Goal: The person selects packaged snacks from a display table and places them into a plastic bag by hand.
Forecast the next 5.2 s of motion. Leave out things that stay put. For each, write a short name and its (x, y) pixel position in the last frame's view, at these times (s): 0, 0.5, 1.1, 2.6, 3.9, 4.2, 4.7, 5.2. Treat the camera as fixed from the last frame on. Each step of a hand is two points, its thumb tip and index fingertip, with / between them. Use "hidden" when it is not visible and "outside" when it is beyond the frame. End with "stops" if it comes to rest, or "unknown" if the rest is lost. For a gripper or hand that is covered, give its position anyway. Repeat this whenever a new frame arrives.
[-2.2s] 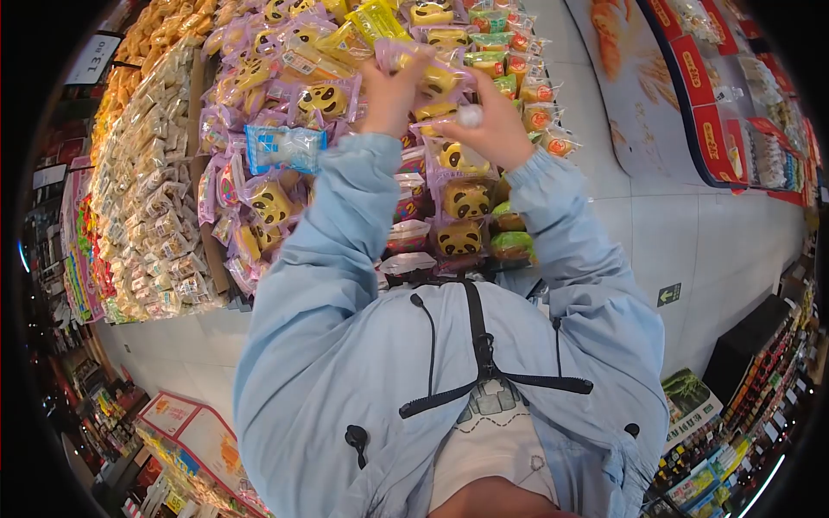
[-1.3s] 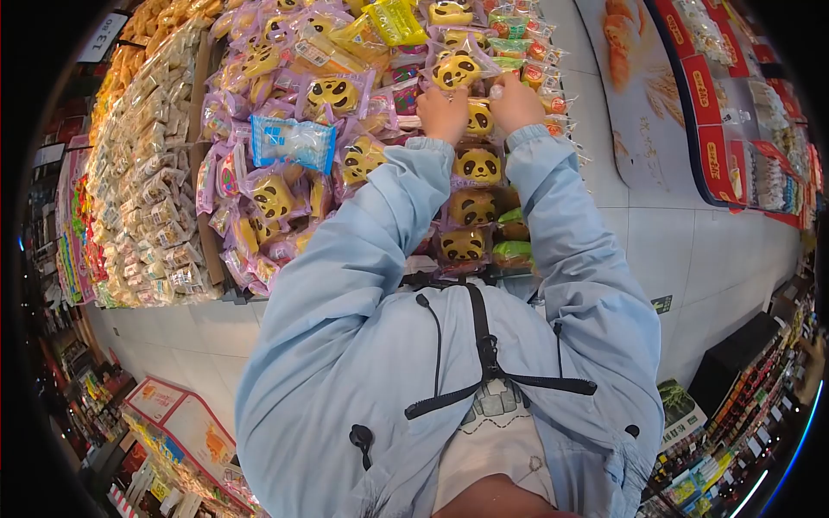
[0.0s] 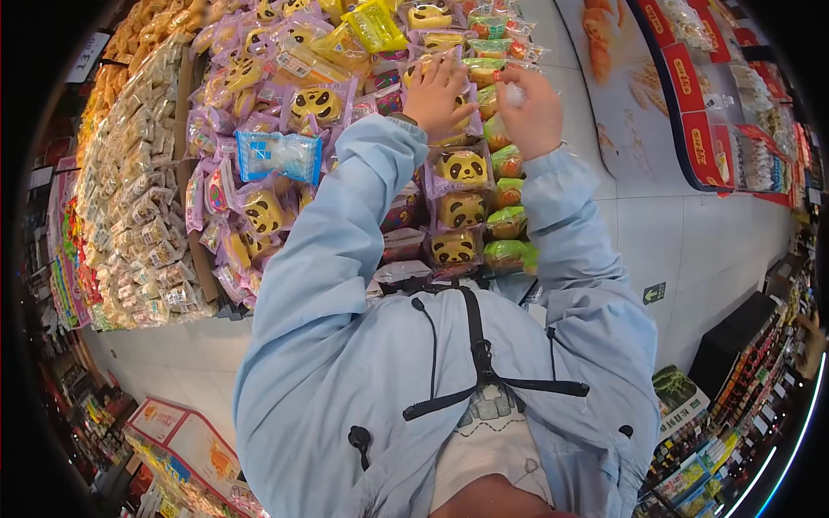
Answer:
purple panda cake packet: hidden outside outside (433, 36) (433, 36) (433, 36) hidden hidden
purple panda cake packet: (351, 170) (351, 170) (351, 170) (351, 170) (348, 178) (450, 212) (450, 258) (447, 272)
clear plastic bag: (513, 95) hidden hidden (537, 217) (363, 186) (483, 230) (477, 264) (477, 278)
left hand: (474, 105)/(465, 66) (473, 109)/(468, 72) (478, 104)/(471, 68) (318, 274)/(303, 250) (370, 268)/(352, 232) (359, 253)/(349, 228) (422, 282)/(414, 237) (428, 281)/(428, 258)
right hand: (498, 89)/(503, 76) outside outside (515, 219)/(516, 201) (361, 197)/(375, 169) (464, 243)/(470, 199) (473, 274)/(460, 240) (469, 277)/(459, 255)

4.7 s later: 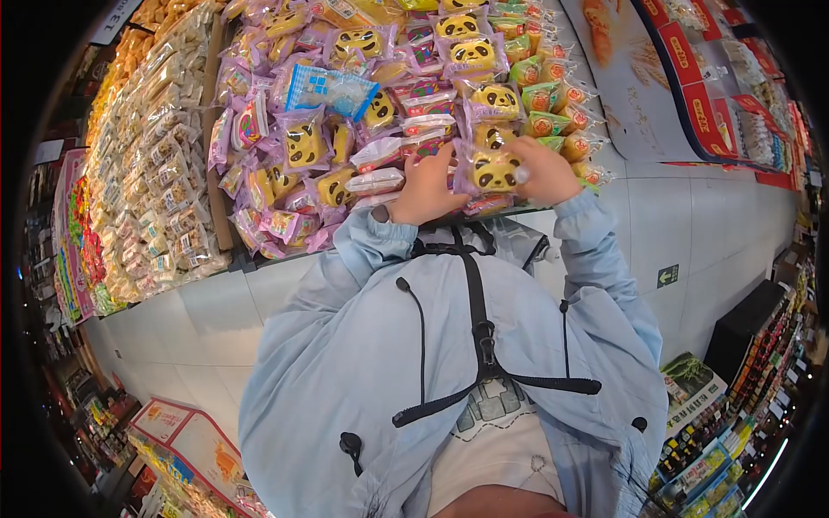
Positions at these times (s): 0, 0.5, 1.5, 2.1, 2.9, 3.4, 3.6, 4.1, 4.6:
purple panda cake packet: (494, 171) (491, 190) (506, 196) (511, 203) (500, 190) stops
clear plastic bag: (521, 175) (520, 196) (518, 230) (547, 233) (515, 223) (531, 228) (535, 229) (542, 223) (552, 208)
left hand: (466, 196)/(458, 149) (471, 199)/(471, 173) (488, 215)/(506, 190) (491, 233)/(508, 190) (478, 208)/(486, 177) (490, 219)/(494, 182) (487, 225)/(499, 189) (399, 161)/(387, 138) (367, 117)/(356, 113)
right hand: (517, 187)/(504, 150) (512, 195)/(501, 172) (510, 230)/(515, 223) (536, 228)/(540, 224) (513, 223)/(505, 196) (516, 224)/(513, 212) (522, 224)/(523, 208) (531, 211)/(533, 198) (538, 193)/(540, 183)

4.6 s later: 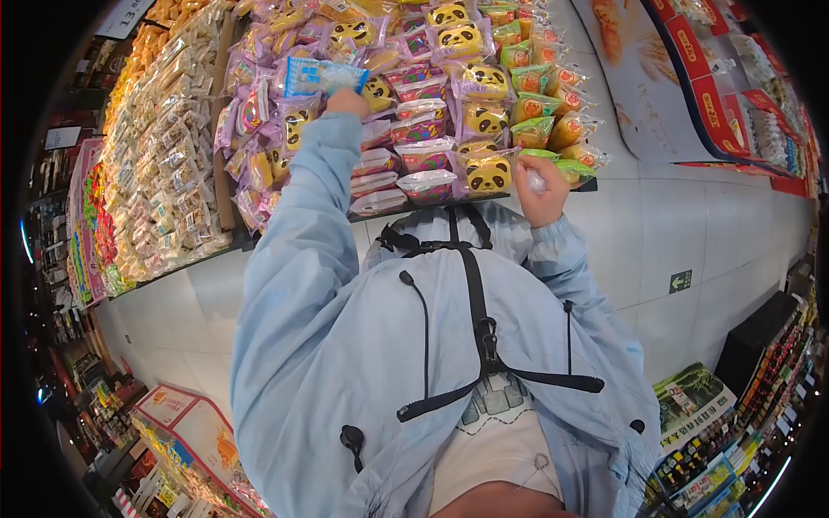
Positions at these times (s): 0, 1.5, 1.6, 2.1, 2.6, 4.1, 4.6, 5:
purple panda cake packet: (374, 93) (491, 128) stops
small pink snack packet: (277, 205) (277, 205) (277, 205) (277, 205) (277, 205) (274, 206) (249, 136) (273, 84)
small purple snack packet: hidden hidden hidden hidden hidden (321, 217) (402, 108) (398, 98)
clear plastic bag: (536, 183) (547, 122) (545, 121) (521, 133) (525, 129) (320, 212) (399, 110) (408, 111)
left hand: (362, 104)/(353, 101) (485, 130)/(456, 115) (482, 129)/(455, 113) (466, 121)/(452, 125) (422, 117)/(414, 118) (266, 227)/(256, 206) (249, 153)/(242, 135) (260, 97)/(265, 76)
right hand: (521, 167)/(523, 157) (547, 129)/(550, 124) (546, 129)/(547, 122) (516, 137)/(509, 124) (513, 131)/(515, 125) (319, 215)/(313, 203) (386, 71)/(400, 74) (393, 86)/(404, 83)

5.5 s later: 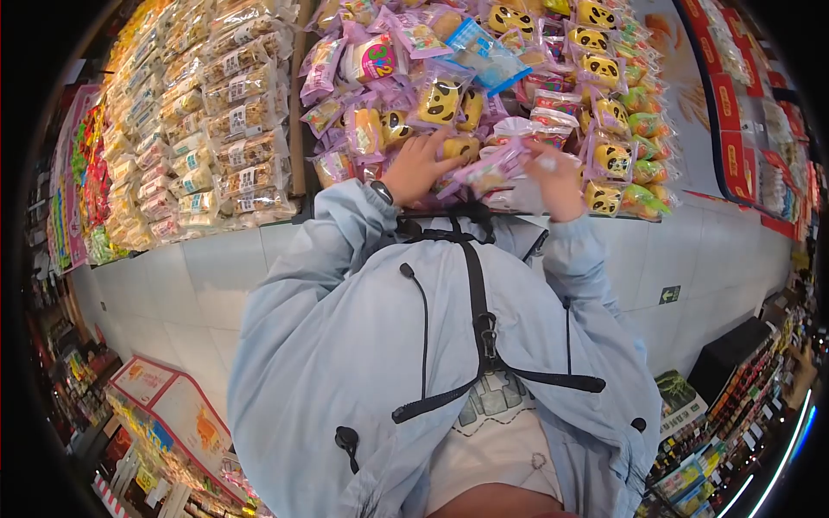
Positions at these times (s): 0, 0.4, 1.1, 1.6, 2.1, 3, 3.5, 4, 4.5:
blue snack packet: (488, 56) (488, 56) (489, 55) (490, 39) outside outside stops
purple panda cake packet: (439, 100) (439, 100) (444, 106) (381, 15) outside stops
small purple snack packet: (490, 170) (461, 190) (448, 170) stops
purple panda cake packet: hidden hidden hidden (440, 94) (440, 94) (450, 101) (485, 82) (493, 81) (486, 88)
purple panda cake packet: hidden hidden hidden hidden hidden hidden (340, 161) (397, 131) (290, 182)
clear plastic bag: (545, 164) (496, 192) (518, 101) (521, 28) outside (476, 75) (529, 72) (535, 72) hidden
left hand: (440, 169)/(464, 157) (435, 156)/(457, 147) (414, 121)/(429, 99) (371, 41)/(359, 10) (403, 21)/outside (372, 166)/(343, 125) (358, 172)/(314, 155) (414, 140)/(395, 123) (289, 195)/(289, 173)
right hand: (520, 161)/(524, 146) (479, 184)/(488, 177) (510, 100)/(516, 85) (502, 36)/(515, 31) outside (459, 83)/(476, 66) (514, 69)/(528, 67) (520, 65)/(540, 60) (357, 205)/(363, 195)

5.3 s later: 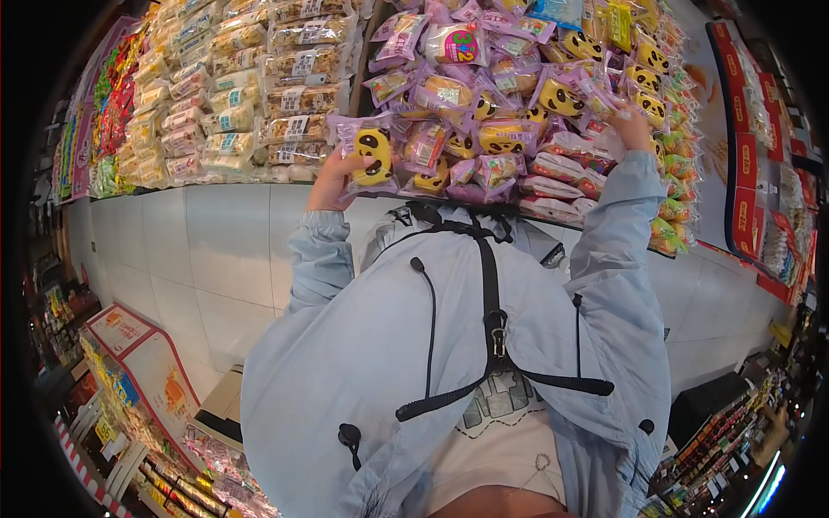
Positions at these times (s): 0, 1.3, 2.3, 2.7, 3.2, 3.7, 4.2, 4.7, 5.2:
purple panda cake packet: (369, 153) (398, 166) (427, 181) hidden hidden hidden hidden hidden hidden
purple panda cake packet: (595, 93) (568, 101) stops
purple panda cake packet: hidden hidden hidden (435, 176) (402, 160) (410, 186) (422, 183) (428, 170) (438, 166)
clear plastic bag: hidden hidden (458, 137) (467, 135) (464, 147) (432, 185) (446, 173) (393, 224) (408, 220)
left hand: (370, 158)/(377, 137) (386, 173)/(396, 155) (415, 194)/(422, 168) (432, 187)/(428, 172) (369, 160)/(374, 147) (402, 195)/(408, 162) (403, 185)/(407, 173) (416, 182)/(407, 169) (421, 172)/(429, 142)
right hand: (603, 116)/(610, 105) (458, 167)/(427, 149) (449, 159)/(461, 130) (452, 152)/(475, 130) (444, 154)/(462, 116) (427, 185)/(422, 170) (440, 176)/(440, 157) (381, 239)/(378, 224) (394, 226)/(398, 215)

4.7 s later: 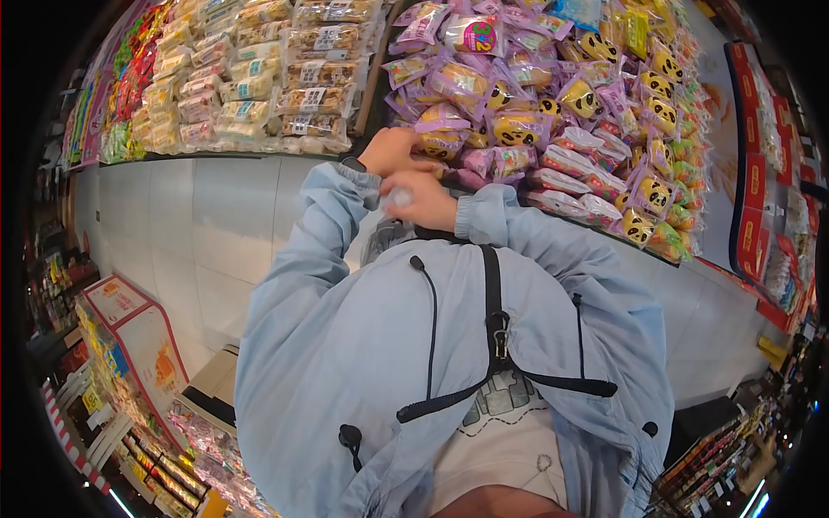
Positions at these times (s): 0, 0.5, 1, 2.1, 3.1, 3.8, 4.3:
clear plastic bag: (399, 198) (414, 196) (420, 223) (433, 173) (428, 184) (443, 213) (494, 188)
left hand: (426, 163)/(418, 150) (432, 154)/(442, 125) (450, 141)/(438, 121) (431, 142)/(436, 127) (450, 108)/(445, 116) (373, 16)/(368, 27) (435, 31)/(443, 43)
right hand: (386, 212)/(385, 197) (400, 200)/(405, 190) (405, 197)/(403, 197) (416, 177)/(417, 171) (409, 185)/(408, 161) (419, 206)/(413, 194) (465, 202)/(468, 190)

